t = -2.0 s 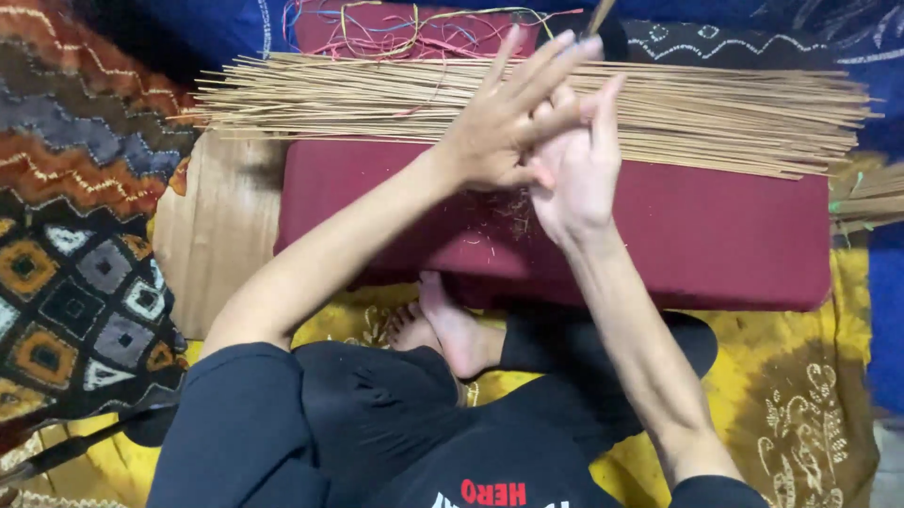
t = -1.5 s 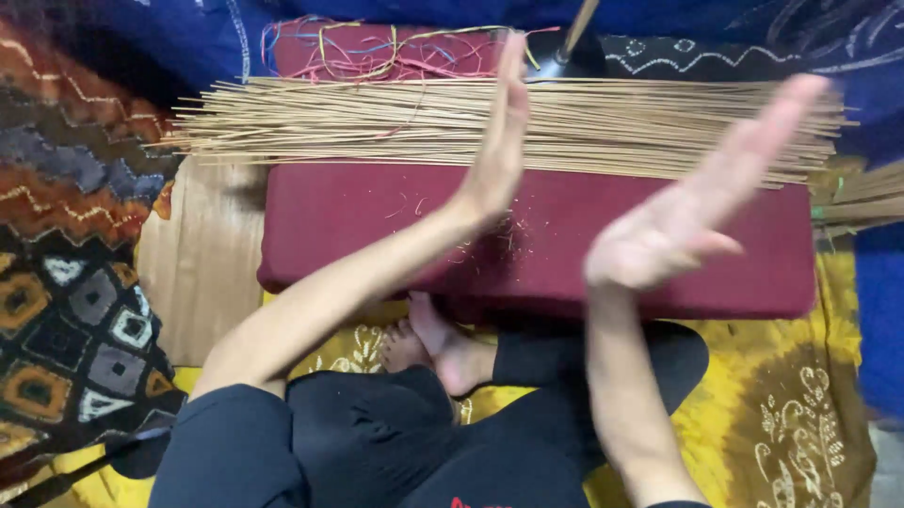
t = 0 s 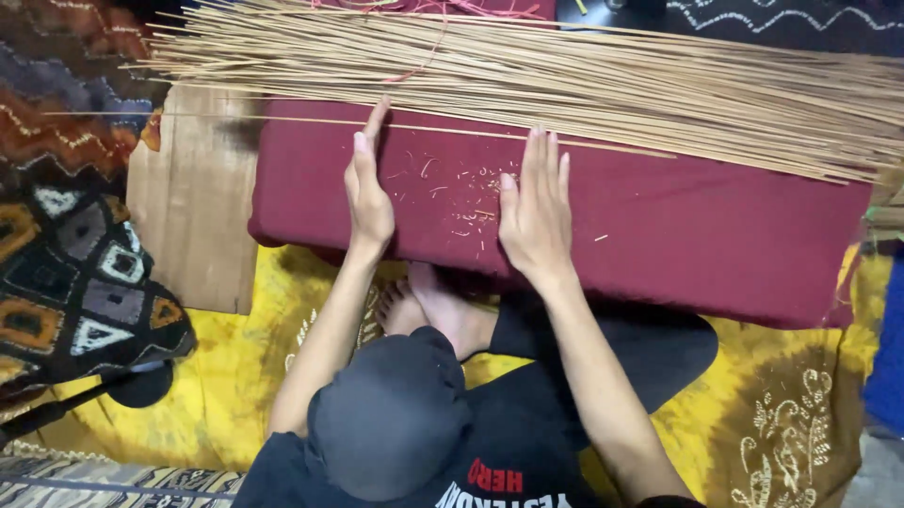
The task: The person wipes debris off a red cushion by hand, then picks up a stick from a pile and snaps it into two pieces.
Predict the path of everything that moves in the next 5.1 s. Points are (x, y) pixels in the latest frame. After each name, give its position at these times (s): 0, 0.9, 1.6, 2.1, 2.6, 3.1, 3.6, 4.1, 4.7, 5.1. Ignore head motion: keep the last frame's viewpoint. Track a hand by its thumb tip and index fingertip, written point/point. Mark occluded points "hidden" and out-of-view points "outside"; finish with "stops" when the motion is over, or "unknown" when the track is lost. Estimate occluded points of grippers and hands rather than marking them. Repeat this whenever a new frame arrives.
small wood shavings: (477, 200) (477, 200) (477, 200) (409, 177) (468, 184) (508, 189) (488, 196) (468, 203) stops
thin wooden stick: (410, 127) (415, 97) (451, 131) (451, 131) (430, 121) hidden hidden hidden (498, 131) (498, 119)
left hand: (358, 138)/(385, 101) (441, 103)/(444, 100) (432, 125)/(437, 100) (326, 150)/(352, 90) (348, 142)/(387, 107) (328, 128)/(357, 111) (335, 122)/(336, 79) (390, 127)/(347, 72) (454, 151)/(455, 103) (444, 145)/(459, 117)
right hand: (508, 176)/(533, 131) (625, 137)/(620, 136) (685, 135)/(692, 104) (445, 172)/(422, 135) (436, 187)/(408, 161) (409, 141)/(395, 109) (456, 194)/(436, 170) (523, 198)/(477, 159) (501, 189)/(469, 149) (505, 210)/(468, 170)

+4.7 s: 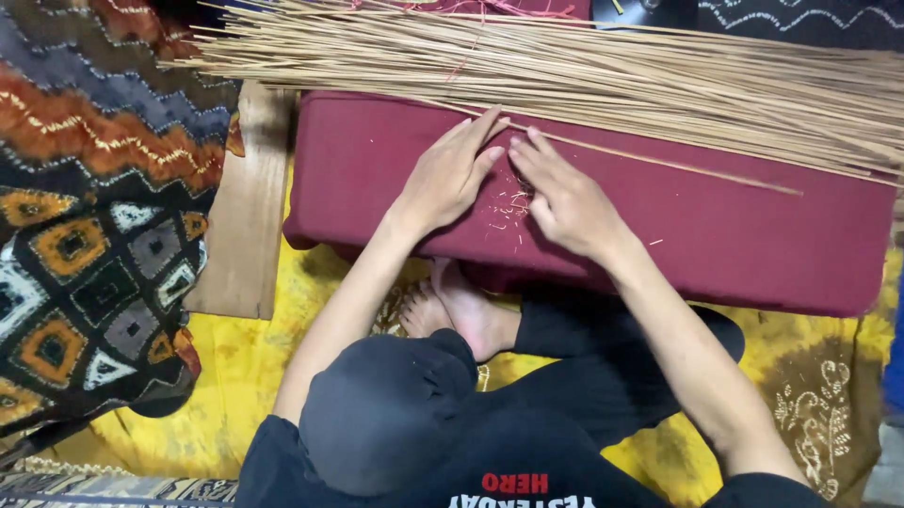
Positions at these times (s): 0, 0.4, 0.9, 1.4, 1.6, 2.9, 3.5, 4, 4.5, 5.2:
small wood shavings: (511, 206) (507, 208) (513, 211) (514, 210) (546, 196) (537, 183) (556, 200) (567, 203) (554, 209) (555, 206)
left hand: (497, 152)/(497, 106) (486, 147)/(500, 120) (473, 142)/(498, 119) (472, 139)/(484, 102) (475, 143)/(488, 108) (471, 151)/(494, 112) (499, 165)/(517, 126) (527, 178)/(554, 133) (521, 177)/(549, 134) (519, 178)/(552, 133)
right hand: (541, 189)/(511, 150) (546, 209)/(510, 170) (560, 214)/(521, 187) (562, 231)/(530, 192) (504, 262)/(474, 223) (564, 209)/(536, 185) (587, 198)/(550, 166) (625, 201)/(589, 154) (580, 212)/(543, 175) (576, 224)/(557, 217)

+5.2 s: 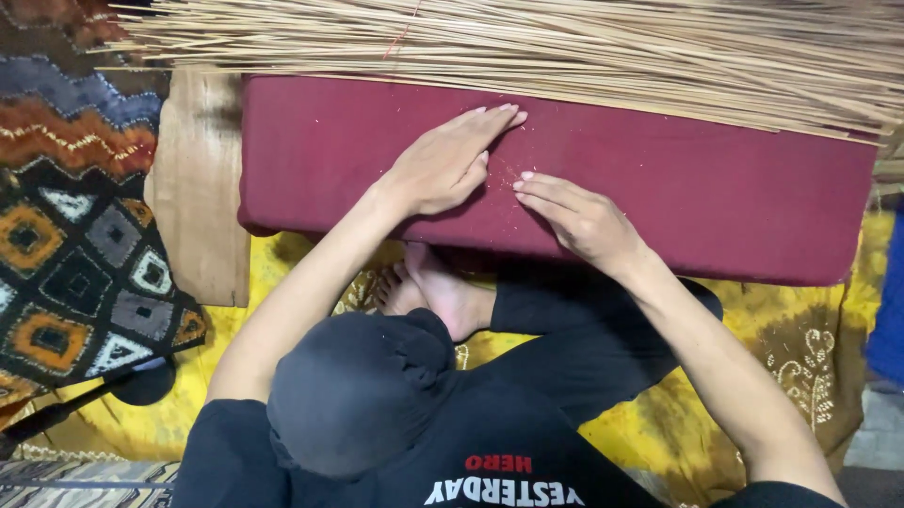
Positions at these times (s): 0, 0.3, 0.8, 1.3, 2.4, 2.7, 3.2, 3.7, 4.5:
small wood shavings: (517, 185) (523, 186) (538, 187) hidden hidden hidden hidden hidden hidden
left hand: (479, 156)/(512, 106) (478, 153)/(510, 108) (489, 149)/(513, 104) (312, 67)/outside (202, 119)/(218, 108) (227, 108)/(228, 97) (235, 102)/(229, 91) (320, 153)/(317, 151) (222, 129)/(219, 122)
right hand: (539, 203)/(520, 196) (548, 202)/(528, 202) (572, 183)/(558, 194) (347, 68)/(342, 54) (227, 85)/(215, 94) (223, 107)/(207, 93) (194, 84)/(191, 79) (292, 83)/(308, 81) (194, 78)/(211, 81)

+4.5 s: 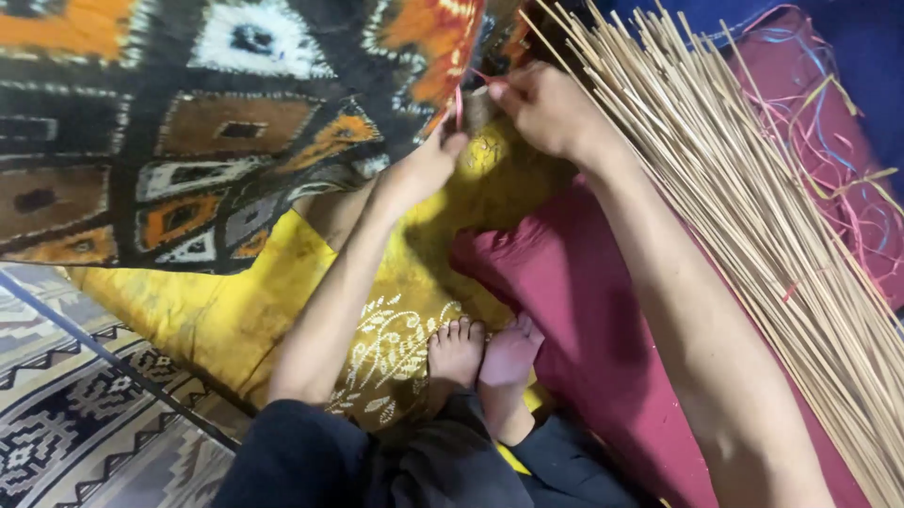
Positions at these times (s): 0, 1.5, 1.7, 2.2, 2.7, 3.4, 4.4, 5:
small wood shavings: hidden outside outside (668, 495) outside hidden (659, 477) (621, 384)
left hand: (458, 136)/(458, 118) (734, 348)/(815, 341) (688, 397)/(733, 398) outside outside outside (623, 484)/(661, 439) (621, 485)/(675, 461)
right hand: (499, 93)/(502, 100) (835, 453)/(841, 414) (654, 454)/(656, 421) outside outside outside outside outside/(794, 507)

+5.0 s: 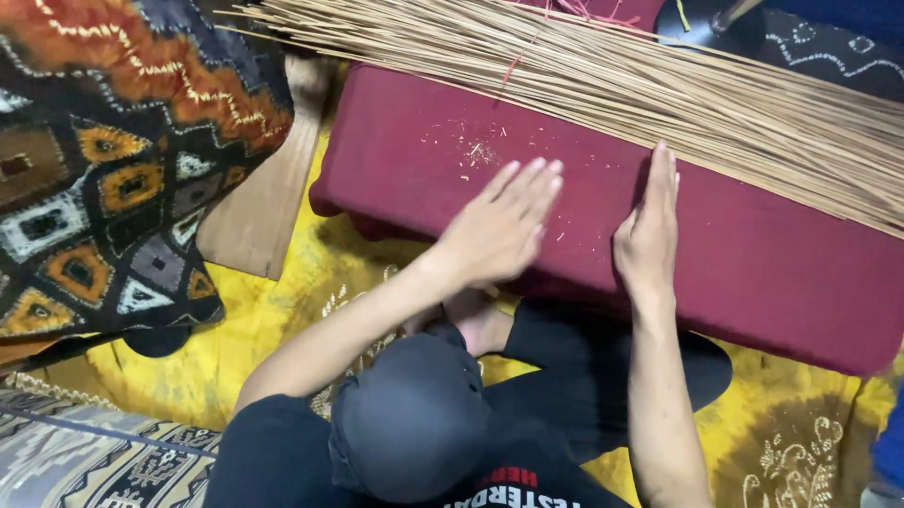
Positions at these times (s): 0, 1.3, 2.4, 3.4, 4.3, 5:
small wood shavings: (476, 151) (404, 133) (376, 132) hidden hidden hidden
left hand: (539, 229)/(559, 181) (503, 184)/(514, 137) (526, 160)/(511, 101) (372, 108)/(355, 82) (603, 262)/(621, 202) (600, 264)/(626, 213)
right hand: (651, 205)/(660, 144) (605, 144)/(617, 96) (619, 156)/(607, 96) (612, 156)/(595, 111) (675, 209)/(687, 163) (666, 210)/(679, 169)

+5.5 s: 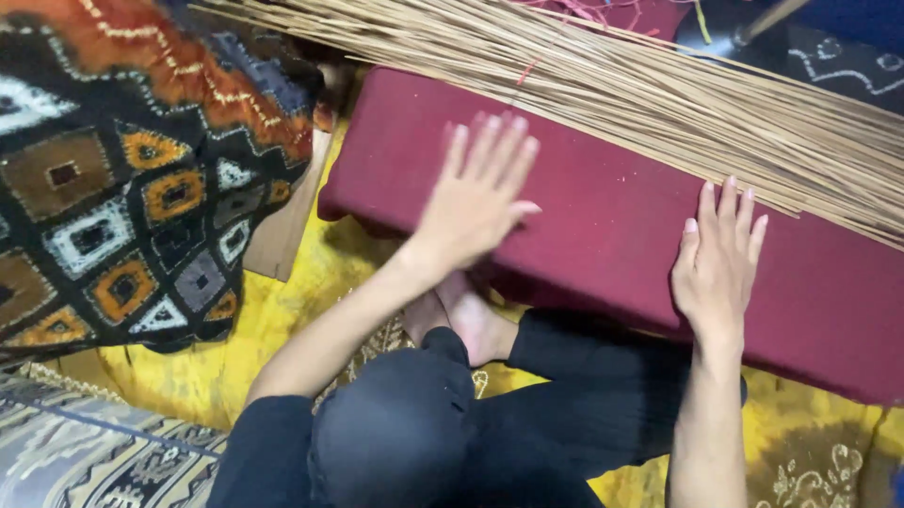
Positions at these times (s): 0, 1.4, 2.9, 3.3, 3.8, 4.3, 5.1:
left hand: (526, 200)/(513, 134) (576, 246)/(568, 167) (535, 151)/(565, 98) (618, 167)/(646, 120) (612, 163)/(642, 116) (615, 159)/(643, 111) (618, 228)/(642, 181)
right hand: (692, 223)/(709, 183) (685, 238)/(702, 197) (704, 257)/(759, 223) (718, 257)/(743, 219) (616, 248)/(647, 202) (737, 288)/(796, 251) (664, 204)/(680, 158)

